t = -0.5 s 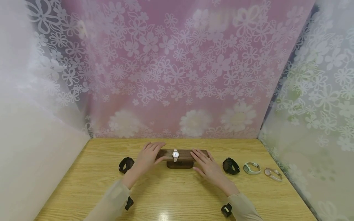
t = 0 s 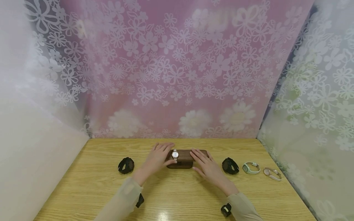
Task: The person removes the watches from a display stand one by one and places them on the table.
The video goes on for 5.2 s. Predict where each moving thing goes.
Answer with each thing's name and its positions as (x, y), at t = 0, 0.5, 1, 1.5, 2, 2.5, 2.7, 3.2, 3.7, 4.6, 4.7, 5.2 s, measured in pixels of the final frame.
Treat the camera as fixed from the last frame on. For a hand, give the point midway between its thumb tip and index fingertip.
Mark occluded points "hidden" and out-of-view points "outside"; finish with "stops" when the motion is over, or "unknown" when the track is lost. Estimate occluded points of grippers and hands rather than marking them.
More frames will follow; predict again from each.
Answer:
small white-faced wristwatch: (175, 155) (175, 155) (175, 155) (170, 155) (165, 155) (160, 155) (158, 155) (152, 153) (138, 150) (108, 153) (107, 155) (106, 165)
left hand: (180, 152) (182, 154) (181, 155) (177, 155) (172, 155) (166, 155) (164, 155) (158, 153) (144, 150) (115, 152) (114, 154) (112, 166)

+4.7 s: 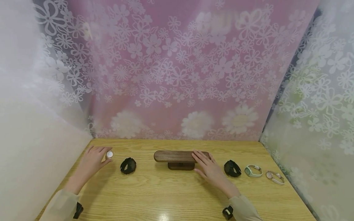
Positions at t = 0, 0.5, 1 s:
small white-faced wristwatch: (110, 155) (109, 164) (112, 168)
left hand: (116, 154) (115, 165) (118, 168)

